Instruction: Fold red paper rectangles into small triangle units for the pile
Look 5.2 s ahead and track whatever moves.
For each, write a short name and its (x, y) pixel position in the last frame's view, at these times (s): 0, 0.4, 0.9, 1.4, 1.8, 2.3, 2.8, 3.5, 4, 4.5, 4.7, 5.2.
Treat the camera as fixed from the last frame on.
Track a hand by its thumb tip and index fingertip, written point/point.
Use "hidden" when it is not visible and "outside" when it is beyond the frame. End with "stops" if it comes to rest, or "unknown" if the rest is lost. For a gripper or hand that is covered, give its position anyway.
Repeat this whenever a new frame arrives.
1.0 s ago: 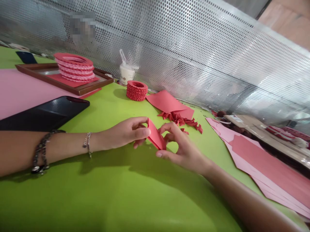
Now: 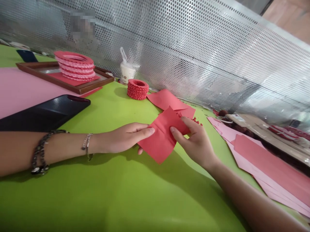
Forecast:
red paper piece: (162, 134) (160, 138) (160, 139) (156, 149) (156, 151) (158, 151) (157, 152) (157, 147) (154, 153) (156, 144) (155, 151) (155, 150)
left hand: (156, 131)/(149, 148) (157, 137)/(156, 147) (156, 133)/(153, 124) (157, 134)/(156, 136) (157, 135)/(155, 136) (157, 141)/(155, 143) (155, 137)/(148, 147) (154, 136)/(147, 144) (149, 137)/(146, 143) (152, 131)/(150, 135) (154, 140)/(148, 144) (149, 134)/(139, 142)
right hand: (171, 129)/(172, 129) (161, 140)/(157, 123) (162, 138)/(163, 144) (157, 147)/(154, 142) (158, 143)/(155, 146) (159, 139)/(165, 152) (161, 140)/(161, 149) (176, 129)/(174, 133) (158, 144)/(158, 152) (164, 137)/(162, 145) (162, 140)/(158, 143) (178, 133)/(177, 137)

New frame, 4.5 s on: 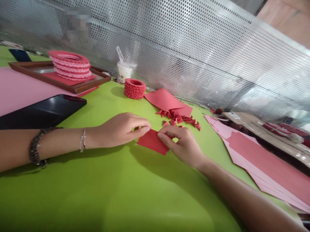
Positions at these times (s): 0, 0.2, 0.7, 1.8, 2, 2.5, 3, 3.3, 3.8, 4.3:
red paper piece: (153, 142) (152, 148) (152, 148) (157, 131) (156, 133) (158, 140) (155, 140) (151, 141) (149, 136) (161, 133)
left hand: (149, 129)/(147, 133) (151, 138)/(146, 142) (146, 132)/(136, 141) (152, 127)/(138, 138) (154, 131)/(144, 139) (157, 136)/(137, 138) (153, 126)/(155, 130) (153, 123)/(151, 131) (151, 121)/(150, 126) (150, 117)/(151, 122)
right hand: (160, 135)/(159, 142) (159, 138)/(155, 141) (174, 131)/(174, 135) (166, 128)/(172, 124) (153, 143)/(163, 129) (166, 130)/(166, 137) (166, 128)/(168, 139) (167, 126)/(177, 143) (165, 129)/(174, 147) (171, 121)/(175, 139)

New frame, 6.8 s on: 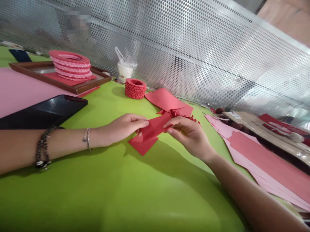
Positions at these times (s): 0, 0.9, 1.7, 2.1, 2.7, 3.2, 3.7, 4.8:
red paper piece: (155, 127) (158, 137) (158, 140) (158, 140) (158, 139) (159, 138) (161, 137) (159, 126)
left hand: (150, 123)/(151, 132) (158, 133)/(161, 135) (158, 135)/(157, 141) (158, 134)/(158, 141) (158, 134)/(156, 142) (158, 136)/(154, 146) (158, 134)/(153, 145) (154, 126)/(156, 131)
right hand: (168, 131)/(165, 128) (163, 130)/(167, 131) (167, 127)/(164, 124) (163, 129)/(167, 136) (165, 125)/(170, 135) (165, 125)/(168, 138) (162, 128)/(163, 144) (157, 133)/(159, 147)

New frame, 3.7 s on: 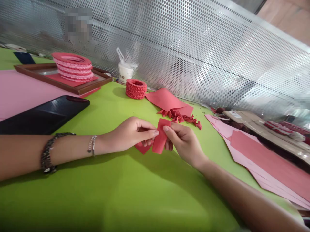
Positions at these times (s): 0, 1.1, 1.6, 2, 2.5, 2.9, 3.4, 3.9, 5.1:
red paper piece: (161, 136) (159, 126) (154, 131) (154, 131) (158, 135) (160, 135) (160, 134) (160, 127) (156, 140)
left hand: (159, 133)/(154, 144) (155, 125)/(157, 130) (156, 124)/(151, 133) (155, 127)/(155, 133) (157, 132)/(164, 137) (157, 135)/(161, 141) (157, 132)/(161, 139) (156, 125)/(157, 136) (156, 134)/(148, 142)
right hand: (163, 127)/(164, 143) (158, 132)/(160, 145) (162, 131)/(167, 143) (162, 137)/(159, 138) (161, 134)/(164, 141) (159, 136)/(167, 141) (162, 135)/(167, 136) (165, 124)/(165, 127) (162, 134)/(163, 142)

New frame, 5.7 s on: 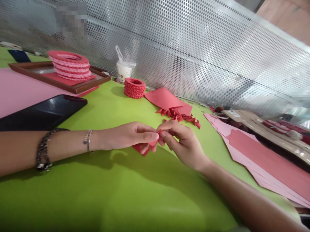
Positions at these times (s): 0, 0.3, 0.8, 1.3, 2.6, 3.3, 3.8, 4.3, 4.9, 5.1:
red paper piece: (155, 139) (159, 136) (161, 133) (155, 130) (152, 133) (152, 129) (157, 128) (156, 130) (158, 133) (156, 133)
left hand: (160, 140)/(156, 151) (162, 143)/(162, 145) (161, 139)/(161, 142) (158, 137)/(151, 138) (158, 141)/(154, 141) (155, 135)/(153, 136) (156, 134)/(151, 138) (155, 135)/(154, 141) (158, 135)/(151, 147) (157, 132)/(150, 142)
right hand: (160, 135)/(156, 134) (148, 147)/(150, 130) (158, 142)/(159, 117) (162, 139)/(157, 137) (159, 134)/(162, 131) (160, 130)/(161, 130) (155, 139)/(155, 143) (155, 144)/(152, 143) (165, 130)/(166, 127) (166, 132)/(161, 135)

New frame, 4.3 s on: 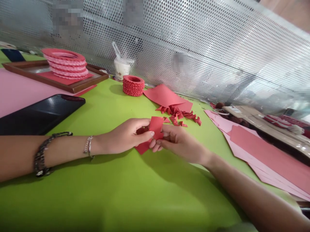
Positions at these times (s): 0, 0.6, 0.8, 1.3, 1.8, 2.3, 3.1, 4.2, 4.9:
red paper piece: (156, 128) (158, 131) (156, 131) (154, 131) (154, 132) (154, 138) (151, 144) (154, 127) (154, 125)
left hand: (155, 133)/(155, 139) (158, 133)/(151, 145) (157, 130)/(150, 140) (155, 126)/(153, 135) (155, 128)/(154, 134) (156, 132)/(150, 140) (155, 133)/(145, 144) (156, 131)/(154, 140) (155, 129)/(157, 136)
right hand: (155, 142)/(153, 141) (166, 127)/(166, 125) (166, 130)/(161, 133) (165, 136)/(160, 142) (164, 137)/(159, 142) (157, 134)/(159, 146) (155, 140)/(158, 149) (164, 124)/(160, 133) (165, 126)/(163, 128)

